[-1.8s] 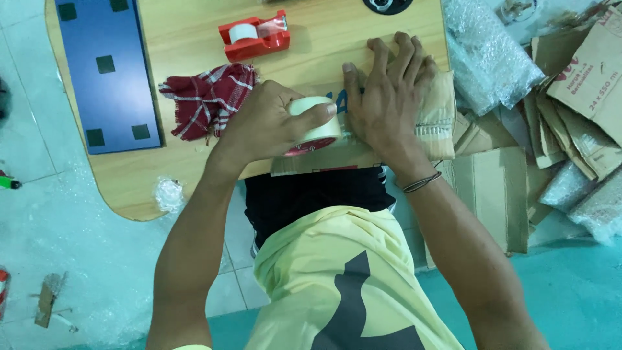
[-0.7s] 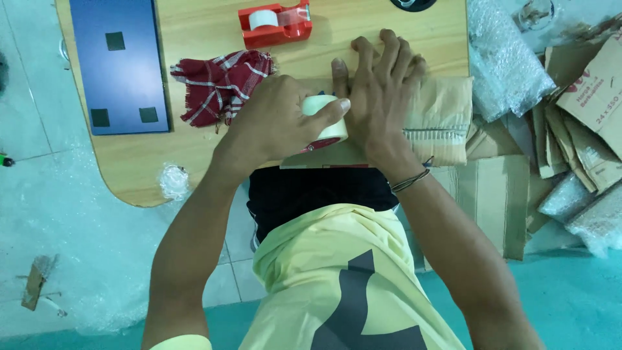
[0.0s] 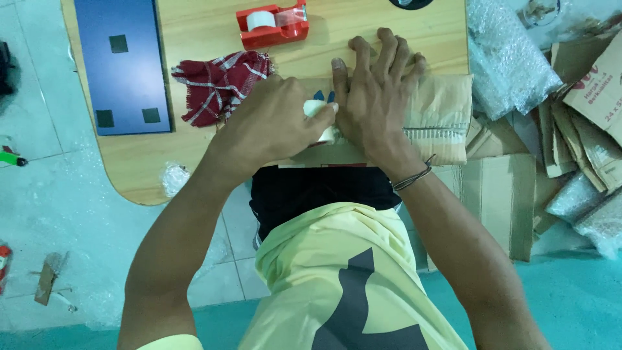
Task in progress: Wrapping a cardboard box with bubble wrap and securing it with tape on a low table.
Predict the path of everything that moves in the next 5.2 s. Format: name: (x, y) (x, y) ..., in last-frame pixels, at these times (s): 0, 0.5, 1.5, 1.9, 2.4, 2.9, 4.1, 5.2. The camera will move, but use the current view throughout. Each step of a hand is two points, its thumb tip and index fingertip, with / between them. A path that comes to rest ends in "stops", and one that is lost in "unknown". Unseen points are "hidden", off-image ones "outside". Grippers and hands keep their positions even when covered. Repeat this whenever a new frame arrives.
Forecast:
roll of clear packing tape: (313, 122) (313, 126) (285, 129) (286, 129) (286, 129) (266, 127) (267, 127) (253, 120)
flat cardboard package with blue lettering: (373, 121) (373, 121) (373, 121) (373, 121) (373, 121) (373, 121) (373, 121) (381, 140)
left hand: (327, 113)/(297, 120) (329, 118)/(298, 134) (293, 135)/(277, 133) (299, 133)/(278, 133) (289, 131)/(284, 134) (275, 126)/(262, 136) (280, 126)/(259, 134) (253, 135)/(243, 89)
right hand: (335, 63)/(356, 44) (333, 65)/(340, 54) (327, 61)/(334, 51) (312, 60)/(321, 55) (315, 56)/(320, 50) (307, 51)/(319, 56) (287, 67)/(295, 53) (308, 111)/(323, 74)

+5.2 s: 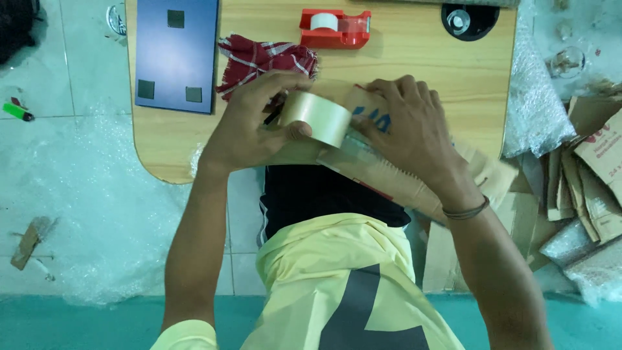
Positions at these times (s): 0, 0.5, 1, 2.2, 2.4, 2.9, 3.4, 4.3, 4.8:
roll of clear packing tape: (316, 119) (388, 80) (483, 76) (487, 80) (485, 82) (484, 85) (487, 80) stops
flat cardboard package with blue lettering: (416, 157) (410, 196) (385, 177) stops
green utility knife: (271, 144) (271, 144) (274, 124) (426, 110) (429, 108) (399, 84) (433, 106) (408, 86) (408, 106)
left hand: (315, 132)/(310, 89) (329, 177)/(311, 156) (274, 135)/(266, 107) (406, 100)/(410, 94) (413, 96)/(418, 89) (390, 76)/(395, 66) (419, 96)/(426, 88) (394, 80)/(398, 73) (395, 101)/(397, 98)
right hand: (354, 120)/(371, 89) (413, 117)/(438, 101) (461, 125)/(501, 117) (421, 142)/(459, 83) (422, 142)/(457, 84) (418, 143)/(454, 85) (428, 146)/(459, 83) (418, 146)/(466, 79) (418, 147)/(468, 76)

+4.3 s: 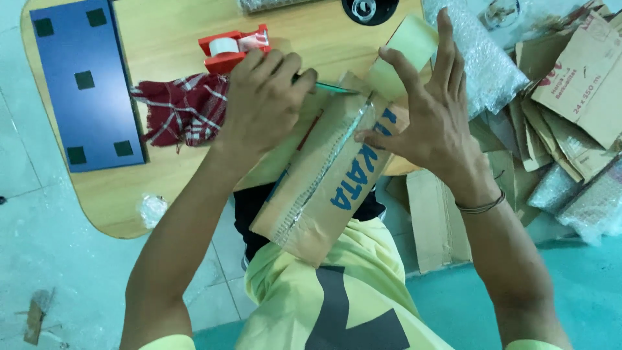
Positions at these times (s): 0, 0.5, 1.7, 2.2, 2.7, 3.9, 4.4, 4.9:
roll of clear packing tape: (408, 49) (408, 52) (409, 52) (409, 52) (415, 49) outside (150, 11) (167, 38)
green utility knife: (319, 85) (324, 105) (335, 110) (331, 113) (321, 112) (207, 169) (205, 173) (224, 156)
left hand: (303, 83)/(307, 73) (311, 104)/(311, 100) (304, 110)/(307, 103) (298, 113)/(302, 109) (295, 112)/(295, 111) (197, 172)/(194, 182) (197, 178)/(195, 190) (214, 158)/(209, 154)
right hand: (357, 138)/(379, 61) (360, 138)/(381, 57) (359, 142)/(381, 56) (361, 142)/(384, 55) (359, 140)/(390, 51) (297, 37)/outside (160, 34)/(177, 7) unknown

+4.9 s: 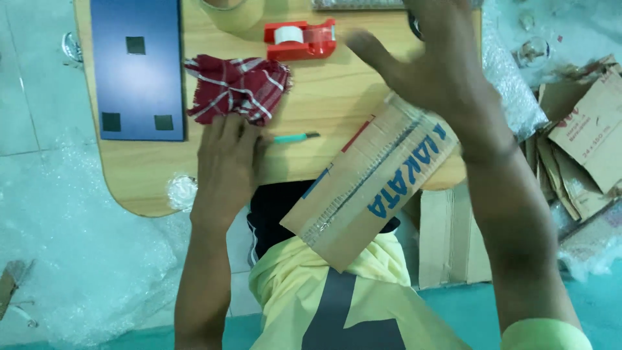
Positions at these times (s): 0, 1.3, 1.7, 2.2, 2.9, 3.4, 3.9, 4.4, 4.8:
flat cardboard package with blue lettering: (370, 180) (375, 157) (373, 159) (369, 159) (363, 162) (365, 161) (366, 161) (372, 161) (372, 160)
green utility knife: (275, 140) (265, 126) stops
left hand: (266, 141)/(262, 135) (371, 206)/(360, 167) (331, 188)/(344, 162) (315, 175)/(341, 160) (311, 176)/(337, 161) (319, 197)/(334, 160) (376, 198)/(370, 156) (332, 204)/(308, 159) (323, 193)/(284, 153)

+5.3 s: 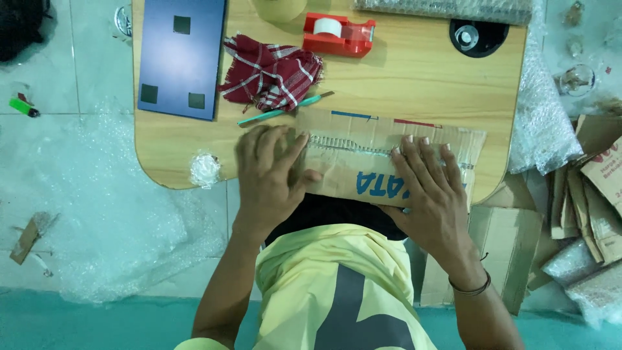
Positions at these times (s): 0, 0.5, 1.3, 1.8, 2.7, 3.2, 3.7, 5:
left hand: (326, 176)/(307, 137) (343, 184)/(316, 143) (385, 208)/(369, 158) (394, 191)/(382, 145) (388, 184)/(379, 131) (386, 185)/(373, 139) (385, 185)/(376, 139) (383, 175)/(374, 135)
right hand: (379, 202)/(392, 152) (378, 202)/(390, 151) (379, 202)/(401, 147) (375, 202)/(398, 146) (375, 199)/(393, 144) (370, 196)/(392, 151) (372, 195)/(391, 146) (374, 195)/(404, 145)

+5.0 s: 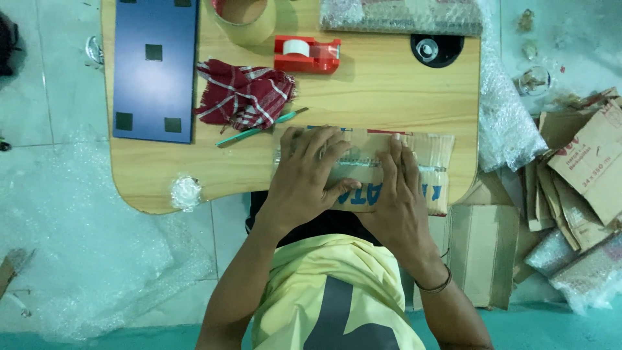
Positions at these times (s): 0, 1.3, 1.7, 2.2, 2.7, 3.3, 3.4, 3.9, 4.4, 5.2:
flat cardboard package with blue lettering: (362, 170) (338, 134) stops
clear bubble wrap sheet: (109, 238) (109, 238) (109, 238) (107, 251) (107, 240) (66, 248) (60, 249) (119, 227) (63, 286) (43, 268)
left hand: (360, 183)/(350, 145) (53, 261)/(40, 271) (101, 266)/(57, 292) (105, 275)/(73, 292) (136, 243)/(118, 240) (44, 276)/(40, 269) (66, 265)/(63, 254) (58, 273)/(74, 260) (44, 343)/(4, 324) outside
right hand: (356, 202)/(380, 153) (119, 266)/(132, 244) (129, 247)/(151, 222) (132, 231)/(139, 229) (144, 224)/(151, 215) (74, 226)/(95, 216) (44, 218)/(76, 208) (35, 240)/(32, 219) outside (29, 177)/outside

